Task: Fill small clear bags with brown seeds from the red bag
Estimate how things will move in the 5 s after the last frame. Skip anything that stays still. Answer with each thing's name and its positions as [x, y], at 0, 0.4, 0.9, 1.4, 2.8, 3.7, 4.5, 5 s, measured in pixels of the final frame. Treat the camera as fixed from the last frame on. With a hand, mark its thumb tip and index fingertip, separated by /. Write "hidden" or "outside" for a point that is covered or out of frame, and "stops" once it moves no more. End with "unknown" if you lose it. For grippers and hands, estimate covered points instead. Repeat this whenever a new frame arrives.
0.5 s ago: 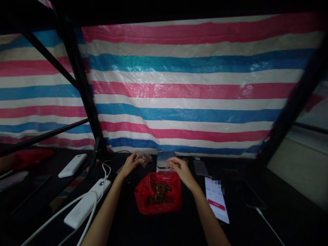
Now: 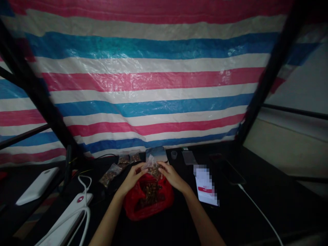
small clear zip bag: [153, 168] [149, 181] [149, 185] [149, 182] [149, 168] [149, 178] [150, 175] [150, 175]
left hand: [148, 170]/[151, 165] [143, 183]/[142, 185] [149, 179]/[148, 183] [151, 177]/[149, 185] [137, 164]/[143, 164] [148, 175]/[148, 170] [148, 176]/[149, 172] [146, 173]/[147, 172]
right hand: [158, 169]/[154, 164] [157, 173]/[152, 164] [147, 179]/[147, 175] [151, 174]/[150, 178] [156, 170]/[157, 166] [158, 177]/[151, 169] [157, 169]/[155, 170] [156, 171]/[155, 171]

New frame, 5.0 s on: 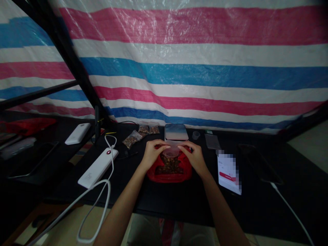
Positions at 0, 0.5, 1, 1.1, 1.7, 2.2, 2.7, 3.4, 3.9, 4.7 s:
small clear zip bag: [173, 149] [172, 148] [172, 143] [173, 142] [173, 144] [173, 140] [173, 145] [173, 155] stops
right hand: [179, 147]/[178, 146] [179, 148]/[177, 146] [179, 147]/[179, 144] [179, 148]/[178, 146] [181, 146]/[179, 146] [180, 147]/[179, 148] [181, 147]/[179, 145] [181, 148]/[178, 148] [180, 149]/[177, 150] [174, 152]/[172, 152]

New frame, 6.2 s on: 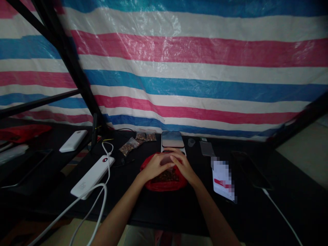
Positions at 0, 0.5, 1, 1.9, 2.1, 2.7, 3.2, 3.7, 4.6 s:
small clear zip bag: [167, 161] [172, 171] [172, 170] [172, 170] [172, 170] [172, 170] [171, 164] stops
left hand: [174, 164]/[174, 157] [177, 164]/[179, 167] [176, 163]/[178, 164] [176, 163]/[178, 165] [176, 163]/[177, 165] [176, 163]/[178, 165] [169, 153]/[176, 161] [177, 165]/[179, 167] [176, 164]/[177, 168]
right hand: [172, 156]/[165, 154] [171, 155]/[163, 155] [171, 154]/[163, 154] [170, 154]/[163, 154] [170, 154]/[163, 154] [171, 154]/[163, 153] [176, 151]/[169, 152] [174, 152]/[169, 152] [170, 156]/[166, 155]

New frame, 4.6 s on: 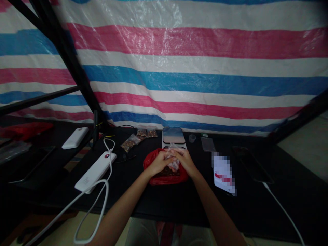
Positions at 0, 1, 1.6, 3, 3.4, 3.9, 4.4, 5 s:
small clear zip bag: [174, 159] [175, 159] [175, 157] [209, 144] stops
small clear zip bag: [152, 133] [152, 133] [152, 133] [152, 133] [152, 133] [152, 133] [161, 137] [154, 144]
left hand: [177, 159]/[178, 163] [173, 153]/[178, 161] [175, 158]/[177, 161] [139, 136]/[144, 136] [134, 135]/[140, 135] [141, 137]/[146, 139] [153, 141]/[156, 143] [157, 144]/[157, 147]
right hand: [171, 151]/[167, 150] [175, 148]/[171, 146] [181, 147]/[179, 145] [211, 137]/[211, 136] [205, 127]/[203, 123] [151, 135]/[150, 132] [162, 133]/[160, 135] [165, 147]/[162, 144]

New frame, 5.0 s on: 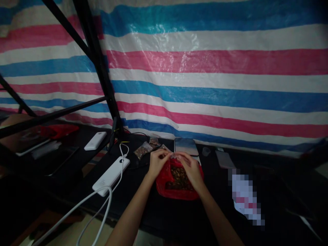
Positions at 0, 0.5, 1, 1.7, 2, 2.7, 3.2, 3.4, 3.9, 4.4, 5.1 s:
small clear zip bag: [167, 153] [170, 155] [175, 160] [176, 161] [176, 158] [180, 157] [178, 157] [182, 164] [180, 167] [182, 168] [181, 164]
left hand: [170, 153]/[170, 156] [177, 161]/[177, 164] [178, 163]/[176, 167] [178, 161]/[180, 161] [174, 157]/[174, 160] [173, 154]/[174, 148] [172, 153]/[172, 147] [178, 162]/[179, 155] [179, 166]/[180, 157] [178, 161]/[180, 160] [179, 162]/[181, 154]
right hand: [179, 157]/[176, 154] [179, 158]/[176, 161] [180, 160]/[177, 162] [180, 161]/[179, 165] [181, 161]/[180, 165] [187, 159]/[186, 156] [186, 166]/[181, 159] [193, 169]/[185, 159] [186, 168]/[183, 158] [187, 162]/[184, 160] [189, 157]/[185, 156]

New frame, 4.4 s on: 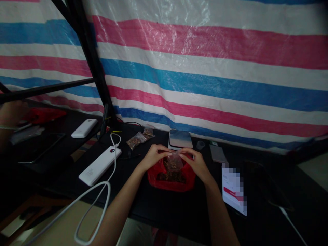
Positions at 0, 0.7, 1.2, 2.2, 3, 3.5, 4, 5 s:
small clear zip bag: [175, 161] [176, 157] [174, 155] [171, 148] [174, 154] [177, 153] [174, 163] [175, 160]
left hand: [172, 155]/[174, 153] [173, 155]/[176, 148] [171, 150]/[174, 149] [166, 145]/[167, 146] [171, 149]/[171, 146] [175, 157]/[170, 137] [172, 151]/[174, 150] [174, 152]/[173, 151]
right hand: [181, 155]/[179, 153] [184, 151]/[180, 149] [181, 153]/[179, 148] [183, 150]/[180, 147] [179, 152]/[178, 152] [187, 148]/[185, 147] [179, 154]/[178, 149] [179, 155]/[177, 153]

